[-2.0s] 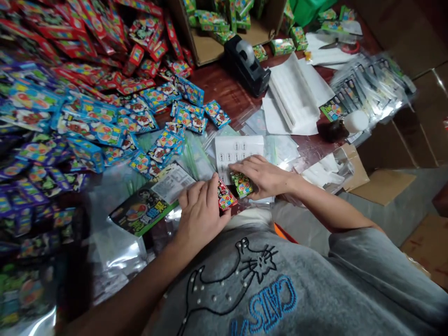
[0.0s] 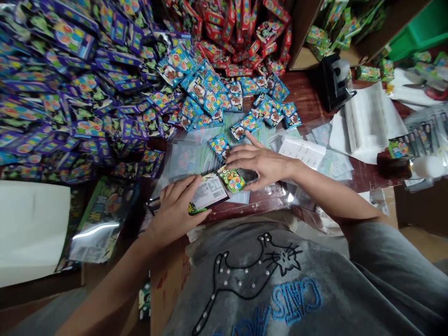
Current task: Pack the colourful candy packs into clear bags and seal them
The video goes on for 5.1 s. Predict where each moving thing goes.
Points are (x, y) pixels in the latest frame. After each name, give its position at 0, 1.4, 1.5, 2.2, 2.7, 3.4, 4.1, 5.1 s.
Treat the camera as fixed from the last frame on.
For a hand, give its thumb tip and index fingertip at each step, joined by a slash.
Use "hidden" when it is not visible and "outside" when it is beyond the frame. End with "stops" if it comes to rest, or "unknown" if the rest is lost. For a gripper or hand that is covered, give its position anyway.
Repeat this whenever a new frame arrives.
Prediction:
clear bag with black and green print: (196, 195) (262, 195) (260, 196) (271, 191) (280, 182) (279, 174) (275, 185) (231, 153)
white sticker sheet: (302, 153) (302, 153) (302, 153) (302, 153) (293, 161) (312, 153) (313, 146) (310, 162)
right hand: (242, 191)/(223, 173) (274, 174)/(269, 166) (272, 174)/(268, 170) (298, 161)/(293, 155) (300, 151)/(301, 148) (308, 138)/(307, 123) (317, 155)/(318, 129) (298, 162)/(321, 124)

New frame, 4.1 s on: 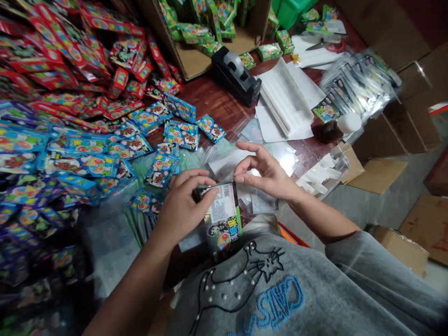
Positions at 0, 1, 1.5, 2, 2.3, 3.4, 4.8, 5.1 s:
clear bag with black and green print: (222, 217) (140, 227) (173, 225) (190, 252) (202, 263) (194, 276) hidden hidden
white sticker sheet: (234, 165) (240, 183) (240, 183) (240, 183) (240, 183) (240, 183) (225, 181) (228, 185)
left hand: (216, 188)/(215, 184) (105, 255)/(43, 260) (184, 256)/(167, 257) (176, 253)/(150, 243) (179, 253)/(168, 247) (179, 260)/(173, 253) unknown
right hand: (235, 181)/(233, 145) (213, 205)/(225, 146) (190, 222)/(194, 175) (201, 229)/(189, 178) (206, 230)/(196, 184) (194, 260)/(176, 234) (237, 164)/(233, 151) (244, 183)/(239, 156)

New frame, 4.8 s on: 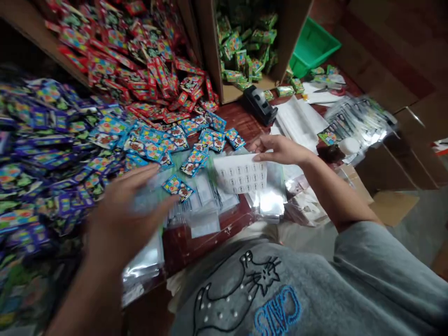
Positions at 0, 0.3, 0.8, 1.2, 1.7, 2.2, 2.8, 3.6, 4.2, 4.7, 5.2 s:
white sticker sheet: (241, 174) (244, 174) (248, 172) (251, 172) (256, 161) stops
clear bag with black and green print: hidden hidden hidden hidden hidden hidden (116, 259) (155, 255) (128, 247) (124, 253) (116, 247)
right hand: (252, 161)/(250, 153) (258, 171)/(255, 154) (260, 151)/(268, 162) (263, 153)/(263, 155) (264, 148)/(267, 154) (175, 197)/(171, 175) (101, 263)/(94, 240) (152, 233)/(153, 224) (115, 239)/(137, 228) (112, 247)/(143, 239) (160, 187)/(149, 180)

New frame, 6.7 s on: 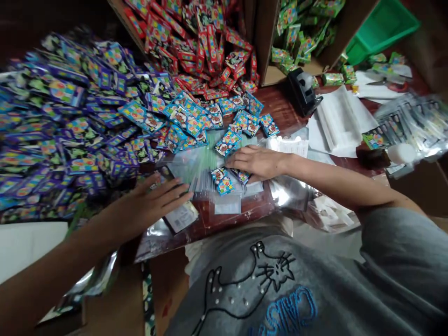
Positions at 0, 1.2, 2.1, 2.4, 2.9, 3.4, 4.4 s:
clear bag with black and green print: (175, 201) (183, 216) (200, 182) (200, 176) (208, 172) (211, 163) (218, 171)
blue candy pack: (222, 180) (221, 200) (227, 169) hidden hidden hidden hidden
purple candy pack: (242, 175) (240, 202) (233, 172) (230, 164) (245, 155) (245, 144) (243, 161)
left hand: (159, 206)/(190, 199) (195, 229)/(175, 197) (206, 195)/(194, 168) (206, 187)/(193, 162) (211, 183)/(207, 154) (216, 173)/(203, 143) (216, 179)/(208, 152)
right hand: (248, 183)/(226, 168) (231, 215)/(216, 189) (236, 180)/(221, 162) (237, 172)/(226, 153) (249, 170)/(239, 147) (247, 162)/(244, 135) (243, 153)/(237, 152)

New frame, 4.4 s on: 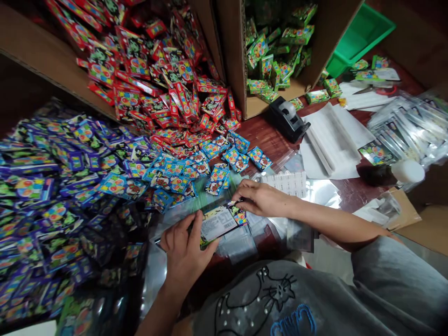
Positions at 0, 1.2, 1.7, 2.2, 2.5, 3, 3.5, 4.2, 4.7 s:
clear bag with black and green print: (214, 226) (202, 227) (202, 227) (202, 227) (202, 227) (202, 227) (210, 217) (193, 259) (188, 265)
red candy pack: hidden (197, 141) (264, 235) (265, 237) (265, 239) (270, 246) (263, 232) (227, 244) (224, 256)
green candy pack: hidden hidden (285, 227) (283, 232) (286, 234) (282, 239) (280, 232) (243, 242) (241, 243)
left hand: (213, 233)/(199, 211) (198, 145)/(191, 126) (259, 247)/(266, 243) (269, 247)/(263, 221) (268, 249)/(259, 223) (266, 254)/(267, 231) (233, 234)/(211, 206) (205, 270)/(191, 246) (197, 281)/(183, 251)
right hand: (236, 207)/(231, 204) (258, 82)/(259, 78) (300, 246)/(289, 231) (286, 248)/(275, 213) (283, 256)/(271, 213) (277, 258)/(261, 220) (272, 248)/(261, 215) (235, 258)/(222, 231) (243, 269)/(219, 247)

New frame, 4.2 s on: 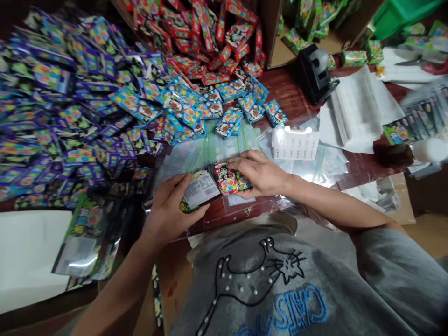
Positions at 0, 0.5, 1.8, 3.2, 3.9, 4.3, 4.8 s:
clear bag with black and green print: (193, 192) (187, 195) hidden (242, 208) (242, 207) (242, 206) (235, 202)
green candy pack: (243, 180) (242, 176) (224, 151) (249, 145) (242, 156) (237, 171) hidden
left hand: (202, 201)/(193, 174) (194, 206)/(185, 176) unknown
right hand: (233, 192)/(224, 166) (239, 199)/(220, 173) (236, 162)/(212, 143) (256, 150)/(239, 123) (252, 157)/(239, 144) (244, 180)/(233, 173) (247, 185)/(244, 167)

